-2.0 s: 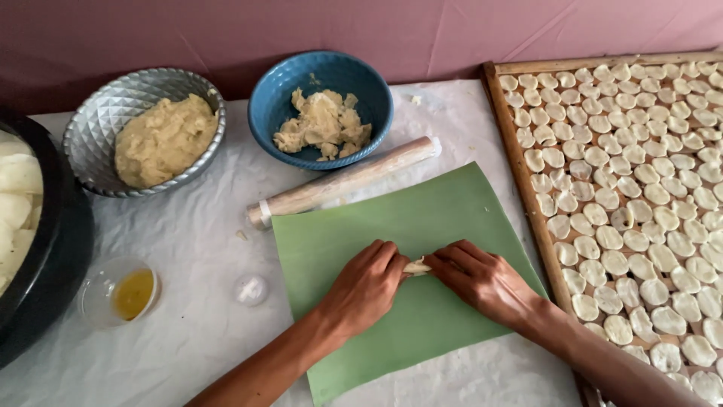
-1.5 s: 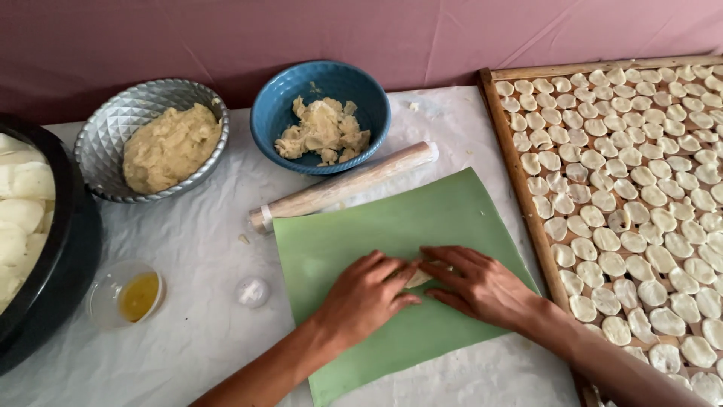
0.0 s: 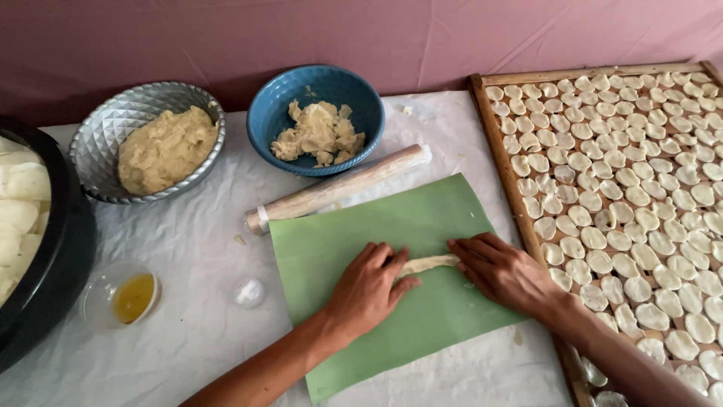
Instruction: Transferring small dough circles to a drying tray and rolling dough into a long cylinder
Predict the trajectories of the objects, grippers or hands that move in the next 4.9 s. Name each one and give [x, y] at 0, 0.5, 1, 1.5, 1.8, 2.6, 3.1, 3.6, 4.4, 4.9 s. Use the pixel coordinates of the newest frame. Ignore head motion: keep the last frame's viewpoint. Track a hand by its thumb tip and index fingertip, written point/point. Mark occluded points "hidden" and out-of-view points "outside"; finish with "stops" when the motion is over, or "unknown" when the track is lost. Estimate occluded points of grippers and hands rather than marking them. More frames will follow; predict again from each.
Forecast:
long dough rope: [429, 263] [429, 264] [413, 268] [410, 267] [410, 267] [391, 280] [385, 276] [379, 280] [376, 281] [391, 277]
left hand: [418, 279]/[407, 254] [417, 272]/[422, 261] [405, 285]/[408, 263] [400, 277]/[399, 268] [407, 288]/[406, 262] [384, 289]/[389, 274] [375, 308]/[377, 256] [354, 297]/[363, 282] [358, 296]/[360, 288] [381, 297]/[380, 261]
right hand: [461, 266]/[456, 254] [458, 270]/[442, 257] [422, 280]/[417, 260] [425, 272]/[418, 265] [418, 271]/[416, 263] [408, 291]/[392, 272] [401, 291]/[384, 260] [398, 292]/[383, 273] [392, 295]/[373, 279] [420, 291]/[409, 269]

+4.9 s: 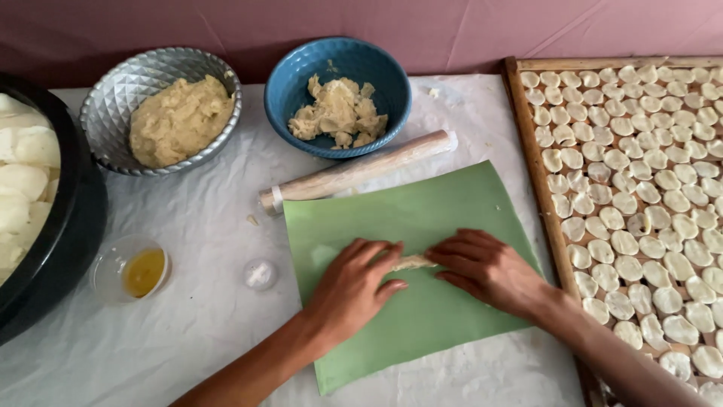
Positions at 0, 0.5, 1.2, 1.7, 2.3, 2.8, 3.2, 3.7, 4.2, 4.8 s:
long dough rope: [413, 262] [424, 263] [462, 254] [460, 250] [478, 249] [456, 255] [459, 256] [454, 258] [442, 267] [447, 276]
left hand: [402, 282]/[404, 245] [407, 274]/[408, 262] [441, 259]/[442, 256] [442, 260]/[447, 251] [463, 252]/[458, 253] [486, 250]/[485, 243] [489, 255]/[494, 232] [478, 260]/[494, 241] [343, 284]/[344, 255] [364, 289]/[363, 292]
right hand: [442, 279]/[432, 255] [442, 270]/[437, 260] [481, 257]/[474, 250] [472, 259]/[463, 252] [509, 254]/[494, 245] [516, 250]/[505, 244] [530, 252]/[517, 233] [523, 255]/[512, 248] [526, 231]/[532, 207] [401, 295]/[385, 276]

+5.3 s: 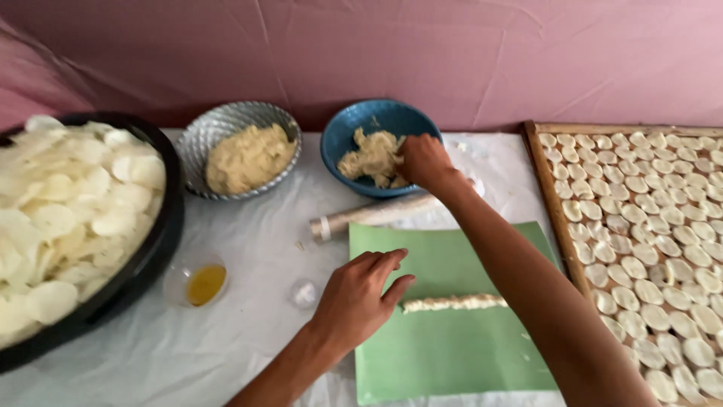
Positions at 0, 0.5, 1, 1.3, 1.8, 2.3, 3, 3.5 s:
small dough piece: hidden [414, 145] [407, 159] [414, 164] [408, 229] [400, 315] [414, 308] [408, 320]
left hand: [409, 281]/[404, 255] [388, 233]/[384, 215] [411, 174]/[404, 148] [410, 175]/[404, 164] [401, 183]/[386, 178] [395, 181]/[383, 176] [393, 302]/[399, 289] [399, 326]/[399, 323]
right hand: [401, 167]/[403, 159] [417, 148]/[414, 144] [409, 160]/[407, 148] [420, 168]/[416, 160] [413, 268]/[406, 263] [403, 320]/[398, 310] [430, 319]/[422, 305] [421, 333]/[414, 320]

